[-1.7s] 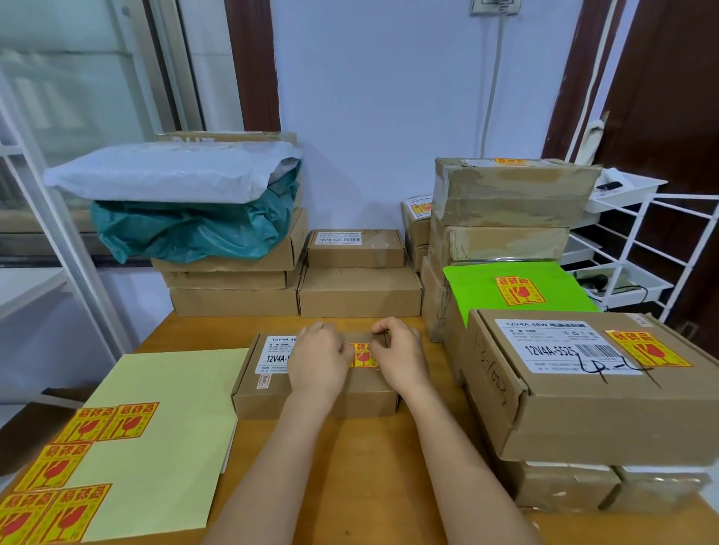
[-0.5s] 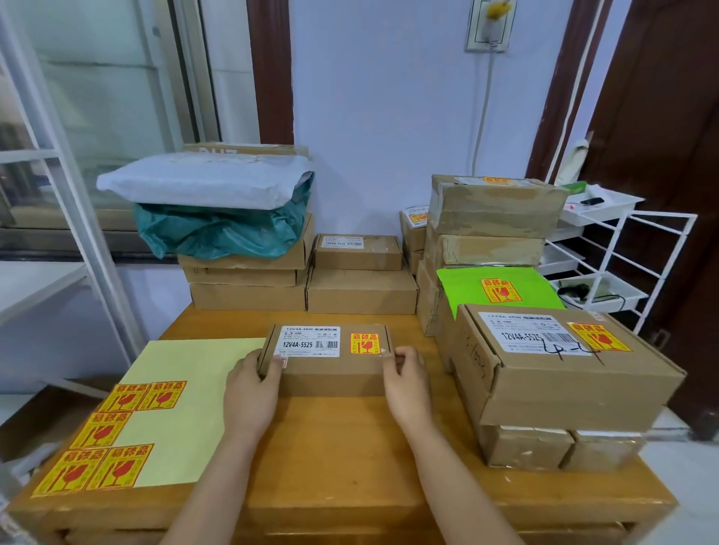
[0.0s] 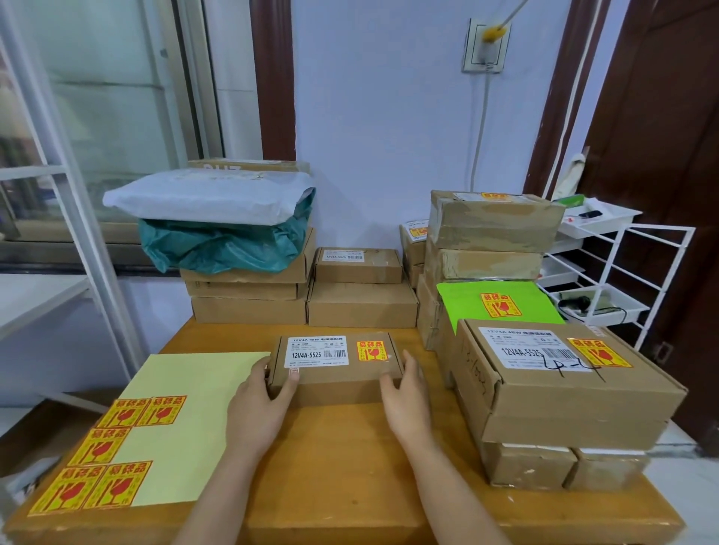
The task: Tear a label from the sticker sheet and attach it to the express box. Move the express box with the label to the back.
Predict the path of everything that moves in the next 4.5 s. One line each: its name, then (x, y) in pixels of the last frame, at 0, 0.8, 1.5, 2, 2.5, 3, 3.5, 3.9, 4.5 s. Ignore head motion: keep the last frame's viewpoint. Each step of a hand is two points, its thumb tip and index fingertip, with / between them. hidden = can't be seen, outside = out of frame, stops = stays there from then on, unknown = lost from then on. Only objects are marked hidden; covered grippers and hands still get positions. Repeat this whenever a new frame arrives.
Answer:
small cardboard box with white label: (336, 364) (364, 333) (368, 332) stops
cardboard box marked 2-3: (357, 264) (357, 264) (357, 264) (357, 264) (357, 264) (355, 261) (355, 262) (355, 252) (365, 230)
left hand: (295, 368)/(272, 353) (330, 332)/(304, 328) (332, 337)/(308, 325) (333, 338)/(311, 329) (330, 282)/(320, 275) (344, 264)/(321, 255) (342, 261)/(324, 249) (345, 256)/(322, 251) (348, 236)/(333, 246)
right hand: (386, 370)/(405, 347) (391, 344)/(394, 344) (396, 347)/(392, 345) (390, 342)/(389, 337) (375, 286)/(378, 274) (389, 256)/(393, 250) (378, 262)/(388, 260) (377, 249)/(385, 239) (375, 233)/(386, 210)

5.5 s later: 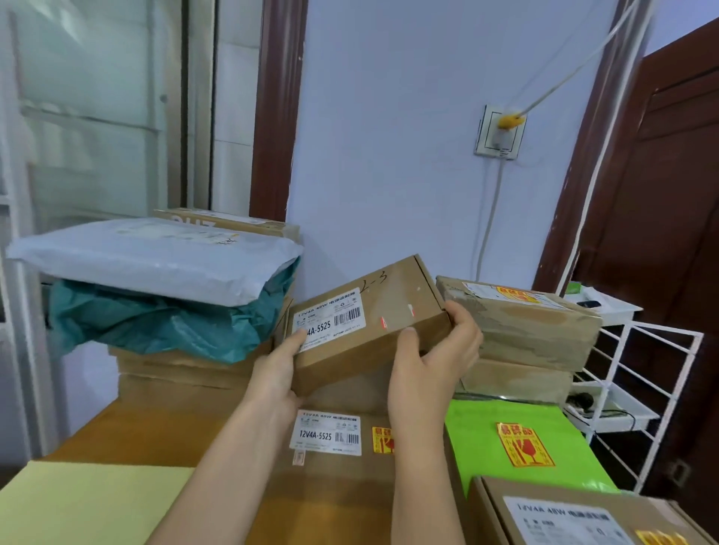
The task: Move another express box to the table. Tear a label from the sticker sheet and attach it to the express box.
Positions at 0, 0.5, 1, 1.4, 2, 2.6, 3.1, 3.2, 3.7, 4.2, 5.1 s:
cardboard box marked 2-3: (365, 323) (324, 415) outside outside outside outside outside stops
yellow sticker sheet: (65, 537) (65, 537) (65, 537) (65, 537) (65, 537) (119, 540) outside outside outside outside outside
left hand: (308, 330)/(303, 339) (245, 390)/(222, 400) outside/(192, 534) (224, 542)/outside (216, 529)/(194, 535) outside outside outside outside outside outside
right hand: (408, 334)/(440, 299) (398, 409)/(438, 404) outside/(406, 528) outside/(407, 536) outside/(427, 543) outside outside/(377, 541) outside outside outside outside

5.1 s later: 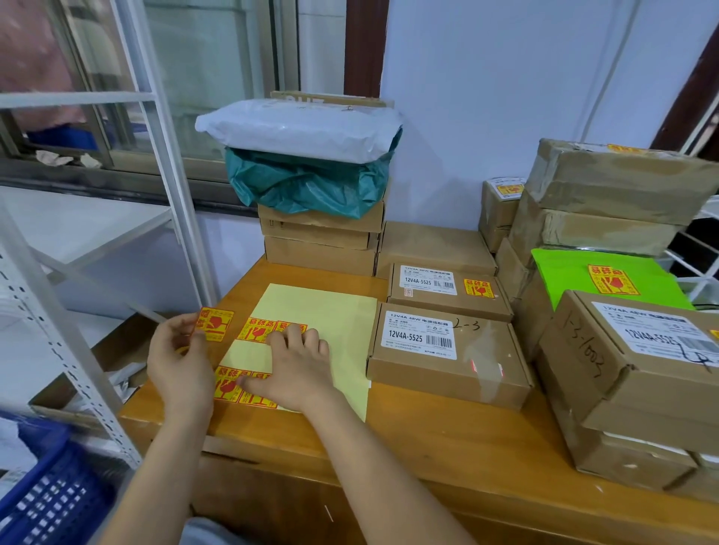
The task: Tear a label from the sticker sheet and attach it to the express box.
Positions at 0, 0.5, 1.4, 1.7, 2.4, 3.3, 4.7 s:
yellow and red fragile sticker: (213, 324) (282, 301) (465, 338) (447, 327) (453, 317) (461, 328) (458, 333)
left hand: (196, 327)/(197, 314) (254, 299)/(255, 292) (434, 298)/(438, 314) (412, 290)/(418, 313) (418, 292)/(419, 315) (434, 297)/(430, 320) (450, 336)/(441, 324)
right hand: (238, 373)/(270, 334) (323, 327)/(314, 318) (467, 330)/(469, 343) (453, 324)/(448, 336) (464, 316)/(455, 322) (461, 322)/(459, 333) (457, 330)/(468, 327)

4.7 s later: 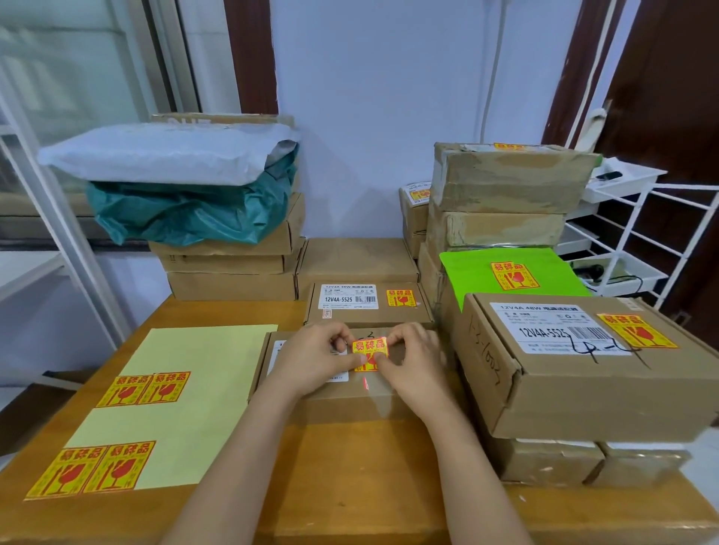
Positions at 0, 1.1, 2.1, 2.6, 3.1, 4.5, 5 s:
cardboard box marked 2-3: (343, 374) (343, 374) (343, 374) (343, 374) (343, 374) (361, 366) (368, 352)
yellow and red fragile sticker: (370, 354) (374, 354) (379, 352) (387, 362) stops
left hand: (366, 357)/(355, 346) (364, 347)/(349, 315) (355, 337)/(347, 317) (352, 339)/(348, 316) (353, 370)/(362, 322) (316, 357)/(295, 337) (326, 348)/(305, 330)
right hand: (375, 349)/(386, 344) (382, 351)/(390, 313) (388, 336)/(389, 310) (386, 346)/(388, 314) (384, 362)/(389, 321) (407, 368)/(410, 341) (396, 342)/(407, 317)

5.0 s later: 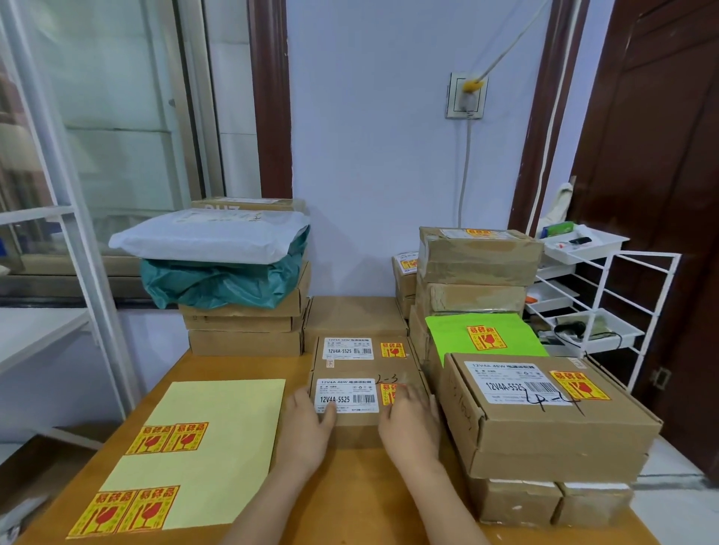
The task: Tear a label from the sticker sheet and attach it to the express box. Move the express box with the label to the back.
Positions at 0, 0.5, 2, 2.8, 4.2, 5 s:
cardboard box marked 2-3: (365, 405) (373, 432) stops
left hand: (330, 400)/(311, 384) (327, 345)/(311, 330) (351, 336)/(335, 333) (357, 336)/(332, 321) (358, 335)/(332, 323) (352, 338)/(332, 308)
right hand: (389, 395)/(399, 372) (367, 351)/(374, 346) (367, 329)/(383, 328) (373, 323)/(389, 318) (376, 305)/(385, 304) (368, 316)/(384, 314)

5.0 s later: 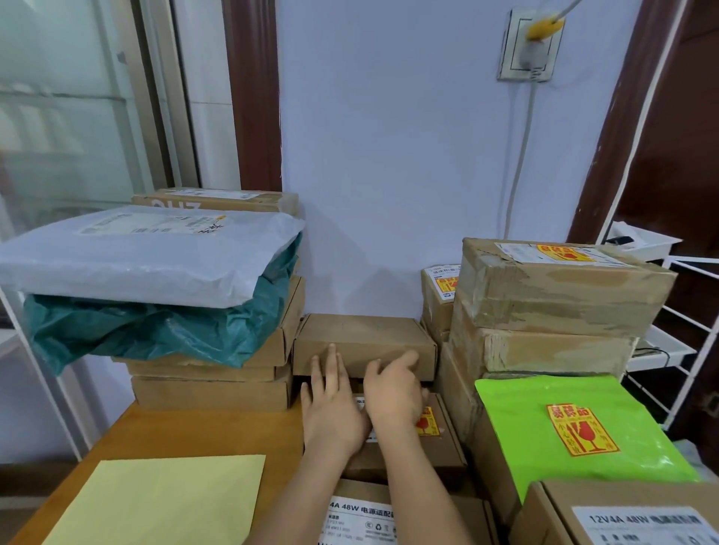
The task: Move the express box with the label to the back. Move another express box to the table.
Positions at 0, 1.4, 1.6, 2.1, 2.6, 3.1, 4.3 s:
larger plain cardboard box with handwriting: (364, 345) (368, 341) (369, 344) (371, 371) (369, 426) (336, 502) (377, 532)
left hand: (361, 392)/(333, 348) (315, 343)/(281, 363) (313, 345)/(288, 364) (297, 376)/(278, 394) (265, 442)/(255, 446) (199, 530)/(193, 525) outside/(228, 544)
right hand: (383, 358)/(405, 354) (374, 342)/(389, 321) (375, 348)/(389, 325) (376, 387)/(409, 352) (413, 461)/(501, 435) outside/(480, 523) outside

